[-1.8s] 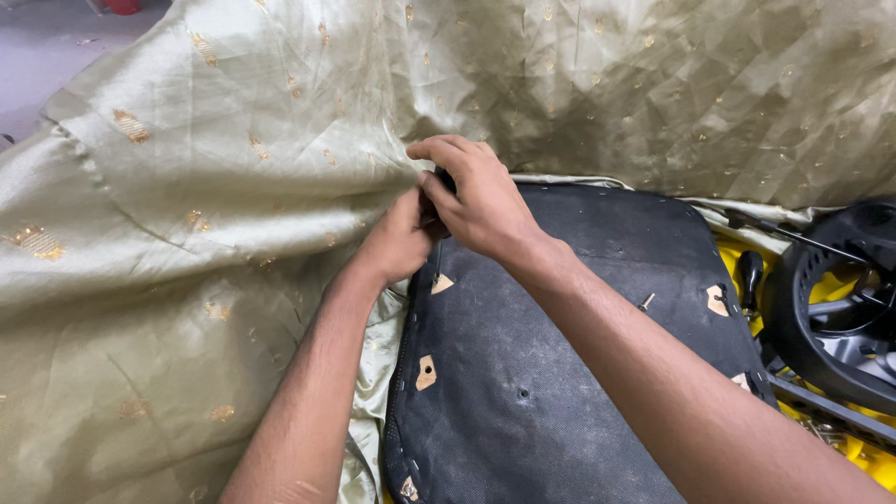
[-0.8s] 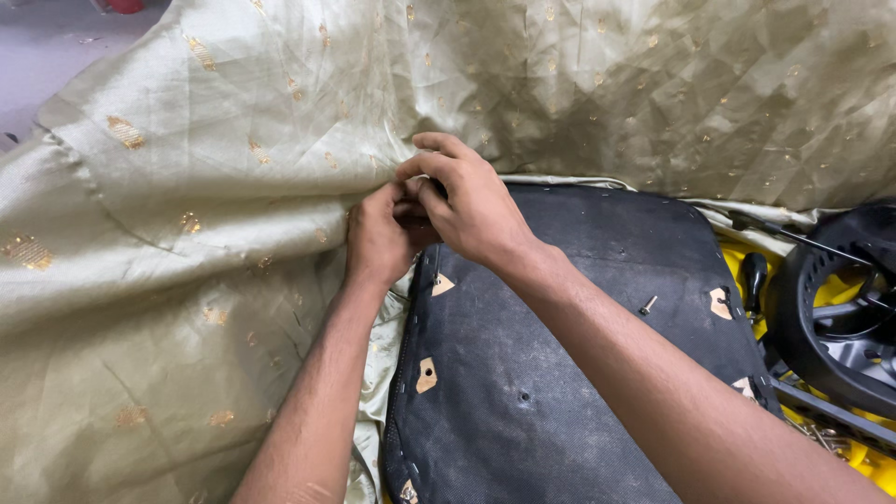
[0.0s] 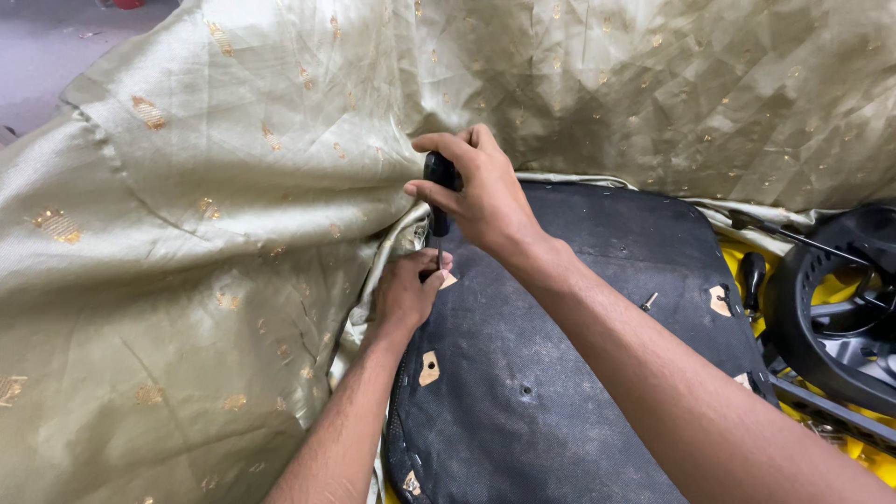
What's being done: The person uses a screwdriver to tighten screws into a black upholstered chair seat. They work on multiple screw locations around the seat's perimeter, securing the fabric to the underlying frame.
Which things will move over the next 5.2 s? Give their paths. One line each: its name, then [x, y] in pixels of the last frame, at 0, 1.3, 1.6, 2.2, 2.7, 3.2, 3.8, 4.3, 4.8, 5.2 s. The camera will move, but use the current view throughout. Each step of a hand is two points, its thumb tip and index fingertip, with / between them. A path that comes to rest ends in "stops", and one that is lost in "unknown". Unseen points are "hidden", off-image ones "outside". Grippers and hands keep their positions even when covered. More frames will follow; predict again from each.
black-handled screwdriver: [440, 207] [428, 203] [426, 201] [424, 200] [417, 205] [419, 210] [430, 210] [434, 206] [437, 210] [419, 209]
right hand: [410, 192]/[420, 145] [404, 193]/[404, 138] [407, 196]/[399, 148] [401, 185]/[390, 150] [396, 181]/[382, 143] [376, 192]/[385, 162] [403, 184]/[407, 151] [415, 177]/[406, 144] [412, 184]/[417, 137] [403, 188]/[387, 137]

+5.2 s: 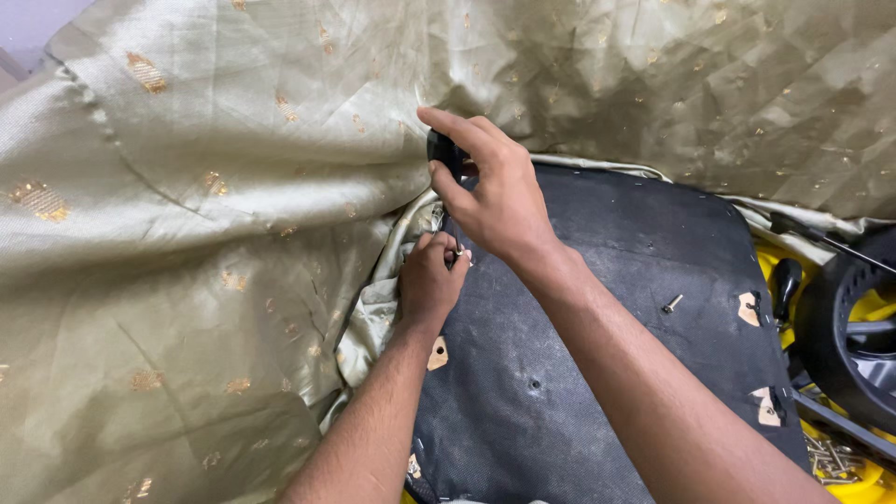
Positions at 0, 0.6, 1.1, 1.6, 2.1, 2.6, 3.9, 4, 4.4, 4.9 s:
black-handled screwdriver: [448, 190] [457, 193] [460, 196] [460, 196] [454, 195] [468, 191] [461, 195] stops
right hand: [434, 167]/[421, 110] [435, 160]/[442, 119] [446, 159]/[439, 113] [437, 170]/[444, 113] [438, 174]/[438, 110] [443, 157]/[454, 108] [453, 166]/[469, 144] [441, 171]/[464, 150] [447, 160]/[463, 145] [434, 171]/[465, 166]

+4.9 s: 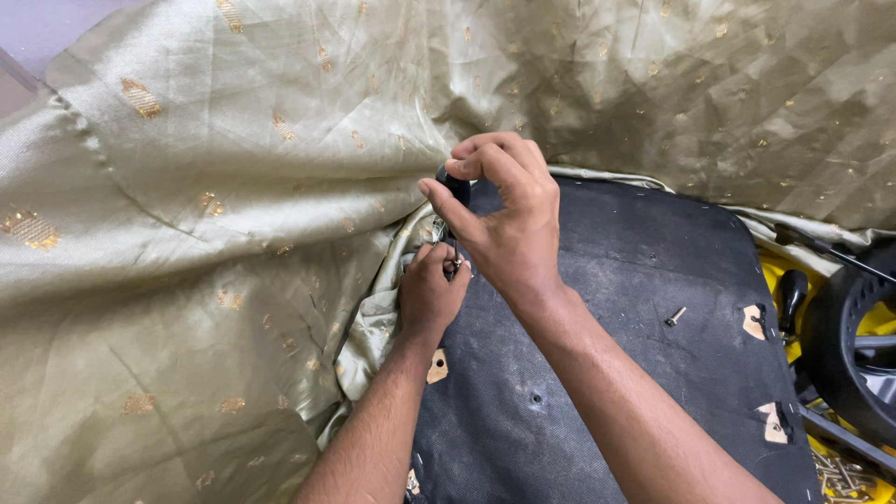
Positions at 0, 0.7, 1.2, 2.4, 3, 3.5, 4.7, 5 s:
black-handled screwdriver: [454, 213] [461, 211] [464, 205] [468, 210] [485, 210] [474, 209] [485, 197] [479, 195]
left hand: [465, 265]/[454, 267] [465, 264]/[455, 266] [465, 265]/[454, 264] [465, 265]/[454, 264] [464, 264]/[454, 262] [466, 266]/[454, 262] [465, 268]/[454, 260] [470, 260]/[455, 247]
right hand: [432, 186]/[462, 181] [443, 184]/[470, 159] [455, 176]/[466, 154] [468, 170]/[460, 149] [487, 162]/[475, 132] [462, 152]/[441, 139] [451, 154]/[467, 179] [471, 167]/[490, 177]

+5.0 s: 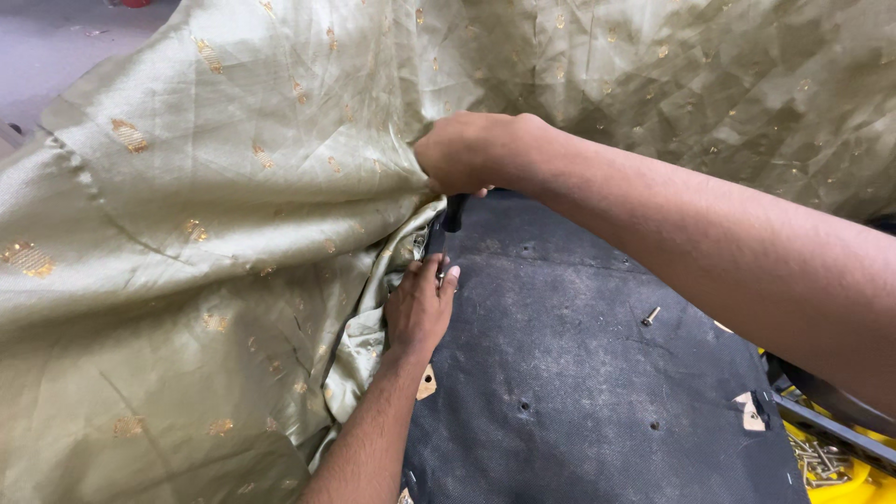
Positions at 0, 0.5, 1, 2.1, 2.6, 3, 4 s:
black-handled screwdriver: [455, 210] [407, 213] [385, 249] [442, 215] [435, 222] [434, 220] [423, 229]
left hand: [454, 273]/[439, 262] [453, 270]/[444, 277] [445, 281]/[434, 284] [448, 273]/[437, 275] [458, 275]/[443, 279] [457, 275]/[443, 280] [455, 274]/[441, 270]
right hand: [445, 184]/[465, 192] [366, 174]/[379, 172] [355, 181]/[372, 251] [436, 164]/[422, 142] [403, 196]/[392, 159] [390, 199]/[403, 186] [409, 240]/[400, 177]

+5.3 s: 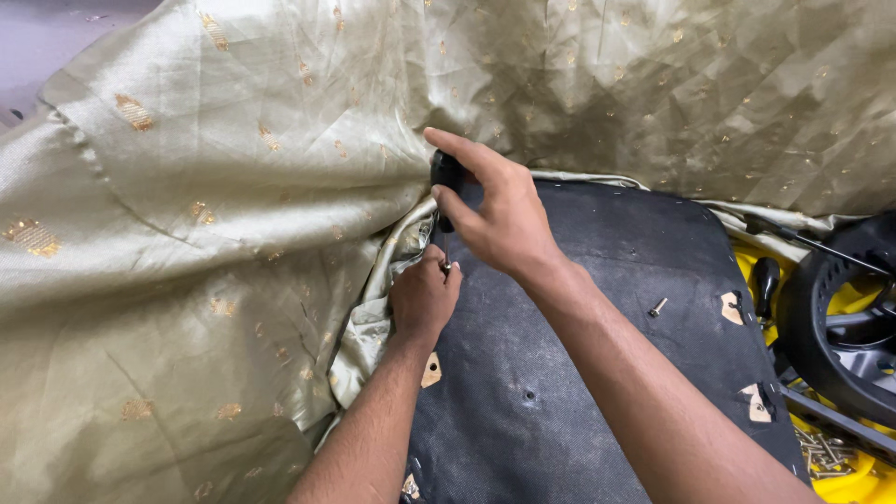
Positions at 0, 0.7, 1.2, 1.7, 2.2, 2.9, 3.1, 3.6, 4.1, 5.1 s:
black-handled screwdriver: [445, 207] [450, 206] [446, 204] [451, 198] [412, 213] [449, 198] [463, 202] [473, 193] [471, 199] [459, 206]
right hand: [430, 190]/[426, 127] [440, 180]/[436, 133] [427, 178]/[436, 129] [440, 168]/[431, 111] [388, 213]/[357, 155] [432, 169]/[432, 116] [454, 166]/[452, 125] [472, 153]/[489, 103] [467, 162]/[481, 114] [444, 182]/[450, 138]

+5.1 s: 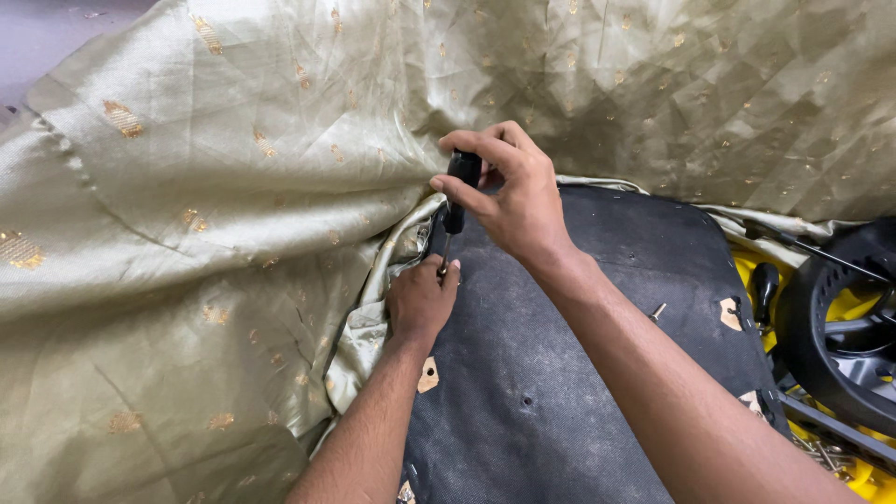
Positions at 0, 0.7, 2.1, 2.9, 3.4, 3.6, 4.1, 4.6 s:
black-handled screwdriver: [455, 210] [437, 209] [429, 206] [437, 215] [445, 214] [440, 218] [454, 228] [447, 228]
right hand: [440, 186]/[446, 142] [421, 180]/[413, 131] [411, 196]/[399, 138] [420, 211]/[410, 164] [414, 195]/[426, 178] [417, 196]/[406, 164] [430, 212]/[425, 202] [419, 211]/[412, 171]

